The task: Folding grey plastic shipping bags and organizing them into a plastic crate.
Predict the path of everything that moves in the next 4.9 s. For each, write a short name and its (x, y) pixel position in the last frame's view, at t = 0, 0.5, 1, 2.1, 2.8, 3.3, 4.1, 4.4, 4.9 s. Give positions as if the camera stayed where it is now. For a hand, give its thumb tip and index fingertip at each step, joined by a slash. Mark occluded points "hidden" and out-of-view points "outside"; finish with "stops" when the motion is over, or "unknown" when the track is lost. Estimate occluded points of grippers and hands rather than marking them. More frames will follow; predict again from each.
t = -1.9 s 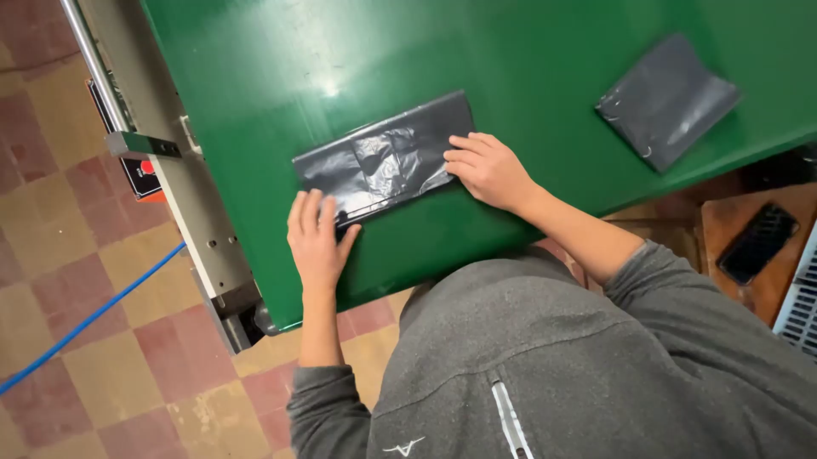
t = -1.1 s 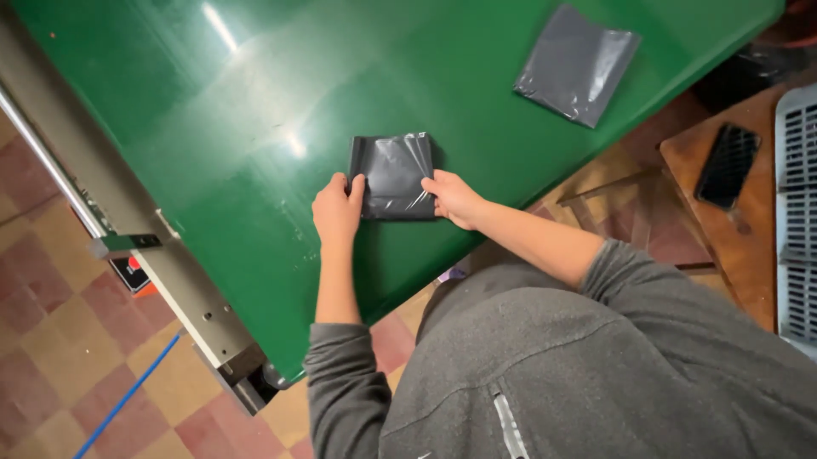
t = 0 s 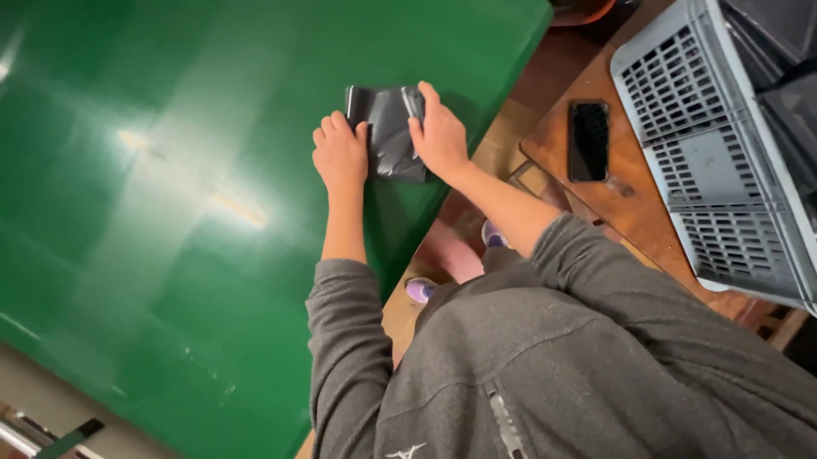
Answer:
grey plastic shipping bag: (388, 131) (470, 145) outside outside outside outside hidden hidden hidden
grey plastic shipping bag: hidden hidden hidden (407, 130) (407, 130) (393, 179) (302, 210) (315, 207) (293, 198)
left hand: (365, 123)/(340, 125) (504, 137)/(502, 119) outside (796, 250)/outside (477, 267)/(477, 238) (469, 256)/(471, 237) (265, 242)/(257, 235) (263, 238)/(258, 232) (294, 227)/(279, 217)
right hand: (412, 119)/(425, 82) (514, 136)/(519, 91) outside outside (533, 136)/(496, 151) (533, 165)/(517, 159) (292, 141)/(289, 135) (270, 135)/(243, 121) (258, 126)/(248, 121)

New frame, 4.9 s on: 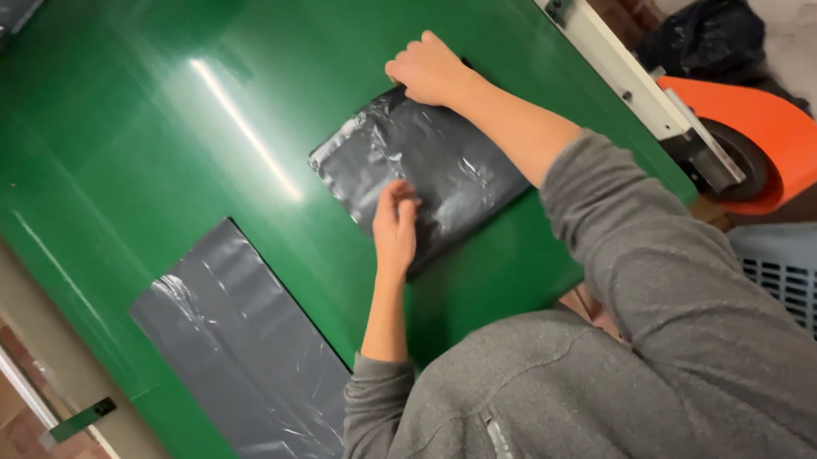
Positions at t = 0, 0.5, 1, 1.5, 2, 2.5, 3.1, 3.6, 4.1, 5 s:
grey plastic shipping bag: (421, 172) (435, 217) (523, 243) (553, 234) (546, 228) (517, 223) stops
grey plastic shipping bag: (249, 351) (249, 351) (249, 351) (249, 351) (249, 351) (249, 351) (258, 414) (318, 338) (321, 342) (300, 341)
left hand: (408, 200)/(392, 182) (355, 263)/(350, 246) (503, 299)/(490, 291) (511, 223)/(495, 226) (477, 238)/(463, 228) outside outside (235, 367)/(232, 365) (241, 375)/(222, 371) (290, 399)/(247, 396)
right hand: (413, 91)/(407, 82) (494, 220)/(487, 215) (514, 302)/(500, 291) (583, 252)/(577, 249) (494, 258)/(490, 211) (418, 378)/(386, 353) (375, 417)/(354, 411) (360, 278)/(361, 270) (339, 256)/(337, 241) (375, 319)/(369, 320)

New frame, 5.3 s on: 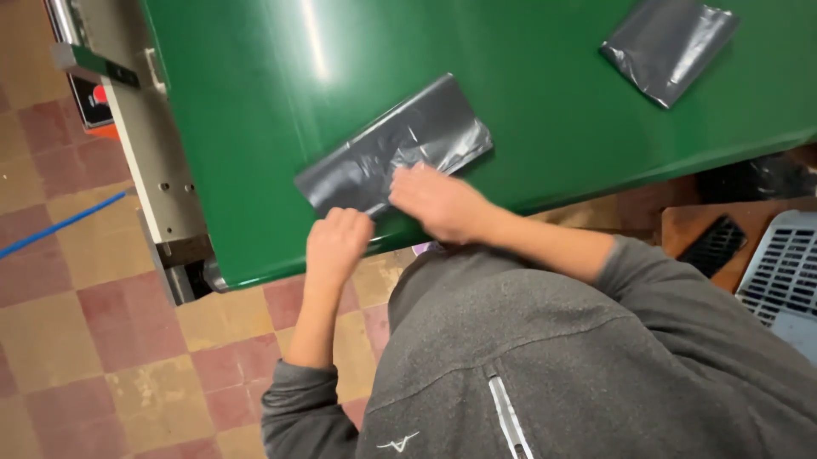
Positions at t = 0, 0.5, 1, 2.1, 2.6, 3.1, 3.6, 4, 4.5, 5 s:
grey plastic shipping bag: (396, 150) (431, 147) (514, 142) (702, 114) outside outside hidden hidden hidden hidden
grey plastic shipping bag: hidden hidden hidden hidden hidden outside (789, 169) outside (688, 174) (695, 175)
left hand: (367, 228)/(361, 230) (377, 140)/(389, 156) (488, 133)/(481, 126) (715, 91)/(728, 65) outside (766, 302)/(784, 276) (700, 305)/(717, 289) (728, 355)/(739, 341) (587, 113)/(578, 110) (659, 143)/(645, 118)
right hand: (420, 209)/(397, 192) (462, 169)/(455, 169) (534, 151)/(537, 146) (788, 98)/outside outside outside unknown

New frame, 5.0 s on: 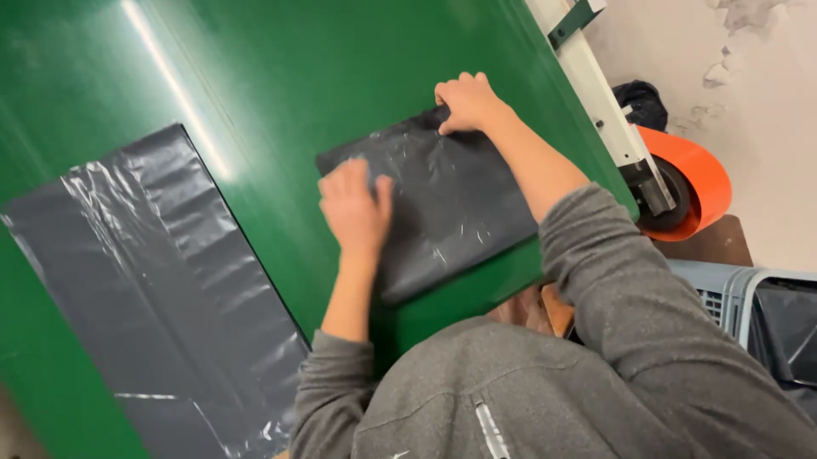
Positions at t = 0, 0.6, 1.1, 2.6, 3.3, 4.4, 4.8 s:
grey plastic shipping bag: (431, 204) (433, 215) (456, 236) (406, 253) (265, 312) stops
grey plastic shipping bag: (153, 306) (153, 306) (153, 306) (159, 272) (129, 292) (150, 297) (114, 303)
left hand: (386, 181)/(364, 161) (314, 231)/(346, 205) (405, 285)/(397, 281) (320, 338)/(271, 313) (128, 427)/(121, 410) outside outside/(18, 280)
right hand: (442, 130)/(441, 101) (494, 217)/(487, 211) (443, 287)/(426, 269) (391, 249)/(393, 202) (242, 383)/(206, 375) (139, 233)/(125, 206) (133, 286)/(113, 284)

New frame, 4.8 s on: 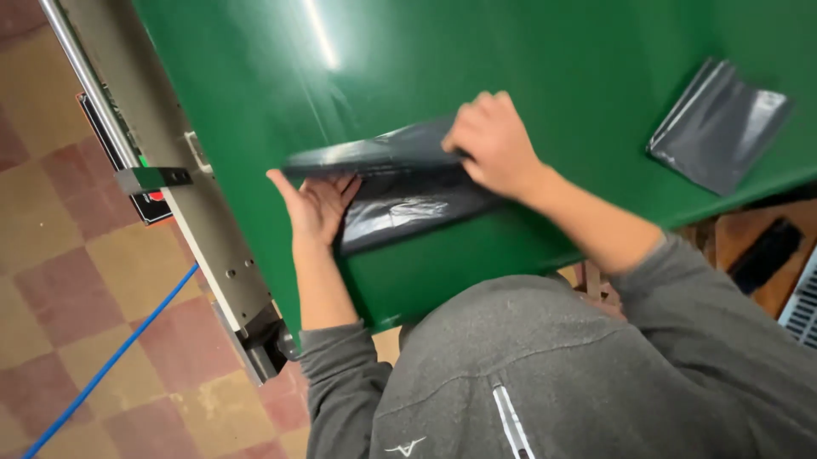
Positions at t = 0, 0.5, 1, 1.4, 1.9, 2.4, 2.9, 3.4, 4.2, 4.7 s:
grey plastic shipping bag: (396, 182) (424, 181) (438, 215) (458, 190) (562, 180) (770, 125) (785, 173) outside hidden hidden
left hand: (273, 166)/(335, 145) (370, 233)/(355, 215) (393, 199)/(400, 218) (418, 171)/(401, 175) (509, 164)/(501, 154) (704, 103)/(682, 99) (713, 135)/(699, 117) outside outside (656, 365)/(652, 340)
right hand: (459, 150)/(452, 142) (476, 199)/(468, 190) (447, 256)/(435, 252) (477, 201)/(481, 205) (552, 193)/(571, 176) (757, 121)/(802, 105) (783, 164)/outside outside outside outside

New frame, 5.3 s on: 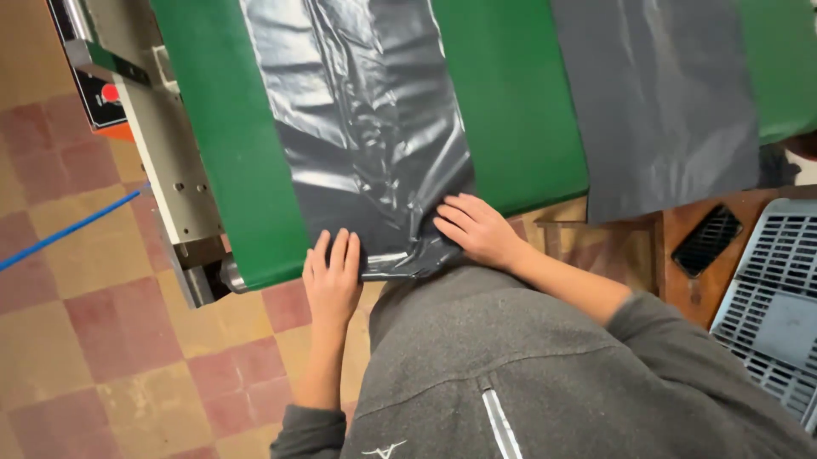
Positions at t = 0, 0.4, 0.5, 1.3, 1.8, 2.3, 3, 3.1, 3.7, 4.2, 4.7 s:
grey plastic shipping bag: (364, 115) (354, 101) (354, 98) (347, 113) (345, 111) (366, 118) (378, 125) (386, 136) (436, 158) stops
grey plastic shipping bag: (657, 96) (657, 96) (657, 96) (657, 96) (657, 96) (657, 96) (657, 96) (657, 96) (751, 55) outside (742, 4)
left hand: (351, 262)/(352, 236) (309, 233)/(318, 214) (285, 164)/(285, 151) (312, 82)/(298, 66) (217, 94)/(269, 88) (328, 181)/(319, 181) (346, 117)/(328, 136) (354, 128)/(333, 139) (645, 212)/(681, 199) (654, 79)/(654, 78) (599, 16)/(589, 11)
right hand: (453, 248)/(439, 216) (482, 205)/(469, 190) (456, 134)/(456, 119) (388, 46)/(387, 31) (401, 132)/(397, 127) (357, 182)/(336, 154) (422, 144)/(413, 142) (454, 171)/(444, 175) (700, 238)/(680, 219) outside outside

